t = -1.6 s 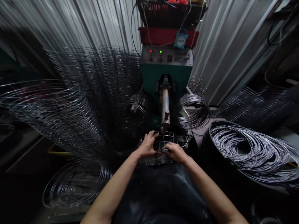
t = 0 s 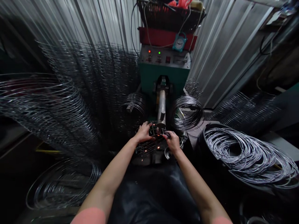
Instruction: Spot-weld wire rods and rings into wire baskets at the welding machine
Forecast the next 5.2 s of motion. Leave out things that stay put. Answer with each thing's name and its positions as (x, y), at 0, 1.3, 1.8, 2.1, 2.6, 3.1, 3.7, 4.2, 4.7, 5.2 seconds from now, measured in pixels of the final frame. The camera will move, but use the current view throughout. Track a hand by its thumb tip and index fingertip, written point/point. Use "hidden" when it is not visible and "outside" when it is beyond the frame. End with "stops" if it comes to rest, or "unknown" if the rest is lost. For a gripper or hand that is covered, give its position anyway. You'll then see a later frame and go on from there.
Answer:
round wire basket: (152, 139) (153, 153) (158, 156) (156, 151) (156, 145) (155, 138) (156, 138) (156, 152) (157, 154) (157, 151)
small bunch of short metal rods: (167, 135) (164, 170) hidden hidden hidden (172, 159) (185, 169) (167, 164) (161, 155) hidden
left hand: (154, 140)/(152, 124) (141, 164)/(140, 144) (151, 164)/(152, 143) (151, 156)/(153, 137) (152, 148)/(152, 131) (153, 139)/(150, 125) (146, 149)/(139, 128) (147, 160)/(143, 140) (151, 162)/(150, 141) (151, 157)/(151, 138)
right hand: (164, 135)/(166, 134) (162, 174)/(157, 175) (163, 165)/(156, 159) (162, 155)/(157, 153) (160, 148)/(156, 145) (171, 159)/(169, 156) (184, 167)/(183, 165) (167, 169)/(163, 169) (159, 157)/(155, 155) (160, 155)/(157, 153)

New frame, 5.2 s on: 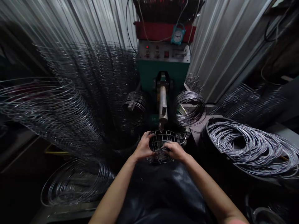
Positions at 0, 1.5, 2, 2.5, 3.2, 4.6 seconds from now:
round wire basket: (161, 147) (158, 133) (158, 134) (157, 140) (156, 152) (160, 146)
small bunch of short metal rods: hidden (189, 165) (190, 175) (193, 183) (162, 150) hidden
left hand: (155, 153)/(154, 134) (155, 139)/(149, 122) (151, 137)/(147, 124) unknown
right hand: (163, 150)/(161, 149) (188, 163)/(188, 161) (185, 174)/(184, 173) (187, 179)/(186, 179) (161, 153)/(158, 154) (163, 146)/(160, 146)

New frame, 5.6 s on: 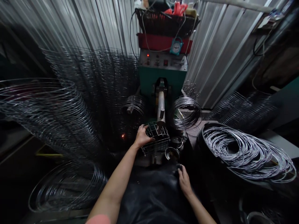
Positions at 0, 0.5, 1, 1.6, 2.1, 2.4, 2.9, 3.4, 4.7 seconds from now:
round wire basket: (155, 138) (154, 136) (154, 144) (153, 155) (153, 149) (153, 149) (154, 142) (153, 138) (157, 153)
small bunch of short metal rods: (179, 168) (187, 167) (176, 169) (161, 157) (165, 156) (168, 155) (172, 154) (185, 168) hidden
left hand: (154, 139)/(149, 126) (150, 147)/(142, 127) unknown
right hand: (178, 168)/(178, 164) (184, 166)/(184, 164) (172, 171)/(169, 170) (159, 162)/(155, 155) (158, 151)/(157, 151) (159, 148)/(157, 148) (172, 156)/(170, 152) (183, 166)/(183, 163) (163, 161)/(156, 156)

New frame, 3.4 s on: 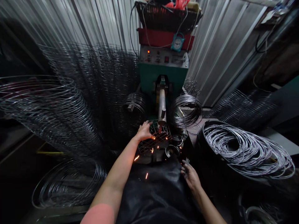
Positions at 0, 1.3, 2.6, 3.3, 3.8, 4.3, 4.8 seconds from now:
round wire basket: (154, 137) (158, 151) (157, 141) (155, 135) (155, 142) (154, 150) (158, 151)
small bunch of short metal rods: (186, 166) hidden hidden (180, 162) (173, 158) (167, 154) (161, 150)
left hand: (154, 139)/(153, 123) (151, 157)/(154, 140) (155, 141)/(155, 130) (156, 137)/(152, 123) unknown
right hand: (184, 164)/(184, 162) (164, 159)/(157, 154) (162, 142)/(158, 139) (179, 160)/(177, 159) unknown

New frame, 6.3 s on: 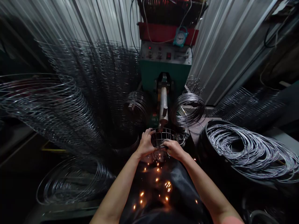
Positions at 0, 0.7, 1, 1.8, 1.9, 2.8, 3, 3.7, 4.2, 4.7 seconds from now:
round wire basket: (160, 145) (159, 140) (159, 135) (157, 134) (155, 134) (157, 151) (157, 151) (158, 150) (158, 148) (157, 142)
small bunch of short metal rods: hidden (172, 141) (177, 156) (183, 178) (182, 175) (162, 150) (164, 150) hidden hidden hidden
left hand: (158, 149)/(156, 132) (157, 140)/(154, 127) (156, 135)/(152, 123) (153, 145)/(141, 129) (152, 144)/(139, 130) (154, 155)/(154, 137) (156, 156)/(156, 138) (157, 154)/(156, 136) (157, 149)/(156, 132) (158, 142)/(156, 127)
right hand: (163, 148)/(160, 148) (166, 143)/(166, 136) (174, 151)/(173, 150) (179, 176)/(179, 175) (179, 175)/(178, 174) (161, 151)/(158, 148) (162, 150)/(160, 152) (164, 155)/(159, 153) (163, 148)/(159, 146) (165, 144)/(165, 137)

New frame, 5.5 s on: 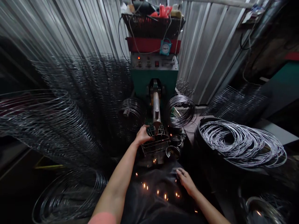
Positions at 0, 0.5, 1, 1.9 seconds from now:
round wire basket: (155, 141) (156, 150) (155, 147) (158, 147)
small bunch of short metal rods: (179, 172) (184, 184) hidden hidden
left hand: (154, 140)/(150, 128) (154, 150)/(152, 134) (152, 132)/(150, 130) (151, 144)/(152, 145)
right hand: (176, 170)/(174, 174) (178, 182)/(179, 187) (163, 129)/(162, 129) (160, 133)/(162, 135)

